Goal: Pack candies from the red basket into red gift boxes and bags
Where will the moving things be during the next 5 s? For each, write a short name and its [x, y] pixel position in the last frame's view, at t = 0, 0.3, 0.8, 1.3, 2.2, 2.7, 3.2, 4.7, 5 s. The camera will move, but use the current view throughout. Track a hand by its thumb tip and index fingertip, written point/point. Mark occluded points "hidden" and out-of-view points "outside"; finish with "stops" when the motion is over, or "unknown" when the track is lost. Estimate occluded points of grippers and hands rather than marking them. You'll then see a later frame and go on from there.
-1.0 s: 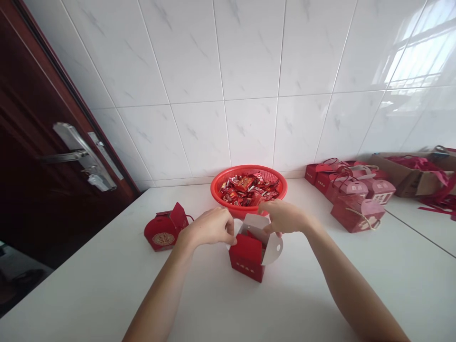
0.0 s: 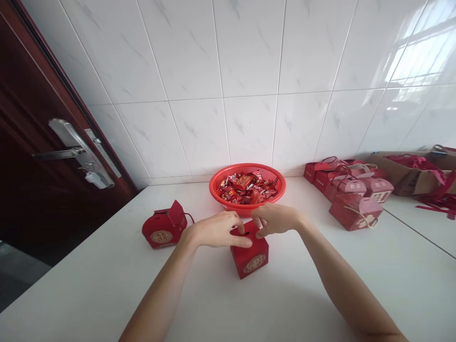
red gift box with gold emblem: [250, 252] [250, 252] [248, 251] [259, 247] hidden hidden hidden [397, 207] [397, 207]
red gift box with cord handles: [164, 227] [164, 227] [164, 227] [164, 227] [164, 227] [164, 227] [167, 228] [236, 236] [241, 245]
left hand: [253, 245]/[242, 239] [246, 250]/[249, 233] [248, 247]/[239, 235] [261, 245]/[256, 239] [253, 243]/[254, 230] unknown
right hand: [259, 238]/[260, 230] [255, 234]/[247, 233] [244, 265]/[245, 233] [256, 251]/[258, 233] unknown

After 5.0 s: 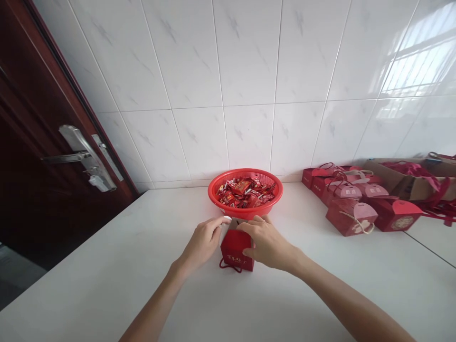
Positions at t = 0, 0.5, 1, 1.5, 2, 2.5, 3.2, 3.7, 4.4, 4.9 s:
red gift box with cord handles: [237, 248] [238, 245] [243, 246] [246, 233] stops
handful of red wrapped candies: hidden hidden hidden hidden hidden [259, 174] [273, 172] [273, 172] [271, 174] [269, 176]
left hand: [219, 226]/[231, 224] [228, 229]/[238, 223] [230, 238]/[247, 215] [241, 204]/[245, 199] [253, 186]/[257, 183] [253, 175]/[256, 173] [250, 191]/[251, 193] unknown
right hand: [248, 248]/[240, 239] [238, 266]/[242, 265] [244, 272]/[241, 247] [266, 170]/[265, 175] [261, 176]/[262, 174] [260, 172]/[261, 173] [269, 174]/[275, 173] [269, 173]/[274, 172] [269, 175]/[271, 176] [268, 175]/[269, 176]

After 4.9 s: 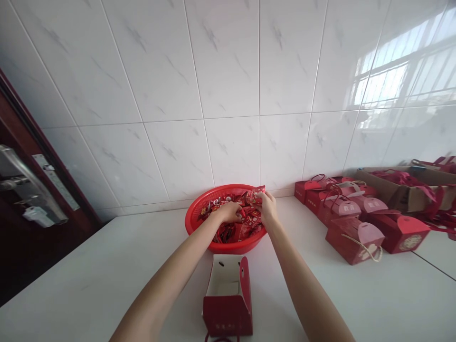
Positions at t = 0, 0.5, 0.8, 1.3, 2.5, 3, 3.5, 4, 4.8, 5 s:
red gift box with cord handles: [228, 296] [228, 296] [228, 296] [228, 296] [228, 296] [228, 296] [228, 296] [228, 296] [228, 296] [231, 307]
handful of red wrapped candies: [259, 195] [252, 195] [250, 199] [256, 195] [257, 195] [255, 196] [264, 194] [263, 194] [254, 204] [250, 207]
left hand: [241, 221]/[239, 219] [248, 198]/[246, 195] [246, 201]/[247, 192] [237, 223]/[246, 221] [237, 198]/[238, 196] [240, 189]/[244, 189] [244, 215]/[251, 211] [250, 205]/[247, 210] [222, 264]/[225, 243] [220, 273]/[225, 269]
right hand: [258, 195]/[259, 196] [250, 193]/[251, 194] [248, 194]/[250, 195] [253, 194]/[254, 195] [254, 194]/[255, 194] [251, 195]/[253, 194] [259, 190]/[263, 192] [259, 190]/[263, 192] [255, 195]/[258, 195] [244, 208]/[245, 205]

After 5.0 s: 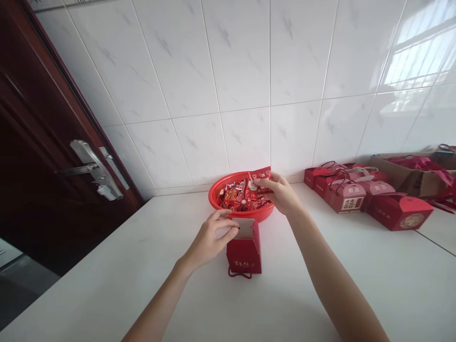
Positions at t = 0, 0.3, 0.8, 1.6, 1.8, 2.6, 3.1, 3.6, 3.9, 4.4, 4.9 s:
red gift box with cord handles: [244, 248] [245, 248] [243, 250] [246, 252] [246, 253] [246, 249] [247, 246] [254, 250] [255, 251] [255, 250] [251, 257]
handful of red wrapped candies: [259, 181] [251, 188] [237, 213] [234, 211] [232, 224] [242, 243] [245, 245] [245, 245] hidden hidden hidden
left hand: [236, 227]/[240, 228] [234, 239]/[238, 224] [239, 252]/[233, 223] [243, 256]/[232, 221] [244, 256]/[234, 219] [242, 257]/[230, 220] [243, 250]/[232, 224] [234, 237]/[237, 244] [238, 244]/[243, 241] [250, 247]/[245, 229] [243, 252]/[249, 237]
right hand: [254, 180]/[255, 180] [245, 188]/[245, 186] [232, 211]/[233, 208] [231, 214]/[240, 211] [232, 226]/[237, 226] [249, 246]/[238, 234] [261, 230]/[250, 221] [264, 218]/[258, 221] [259, 232]/[256, 213] [258, 227]/[253, 229] [253, 238]/[247, 234]

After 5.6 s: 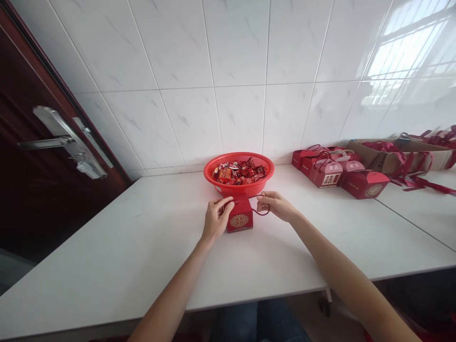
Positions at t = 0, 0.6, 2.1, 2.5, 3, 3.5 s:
red gift box with cord handles: [239, 215] [241, 215] [255, 221] [258, 209] [316, 190] hidden
left hand: [232, 203]/[232, 198] [203, 193]/[200, 188] [252, 212]/[250, 202] [255, 219]/[243, 196] [257, 223]/[251, 204] [256, 223]/[252, 205]
right hand: [256, 198]/[261, 205] [268, 184]/[268, 188] [249, 203]/[256, 202] [264, 187]/[267, 189] [322, 169]/[326, 172] unknown

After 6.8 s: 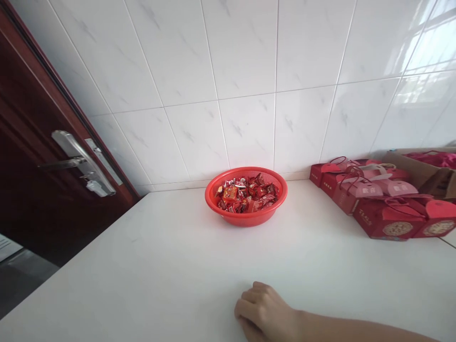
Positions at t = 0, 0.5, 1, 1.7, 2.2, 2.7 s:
red gift bag with window: hidden hidden [149, 256] [233, 256] [233, 244] [229, 247]
right hand: [247, 318]/[242, 325] [248, 316]/[241, 321] [244, 305]/[239, 302] unknown

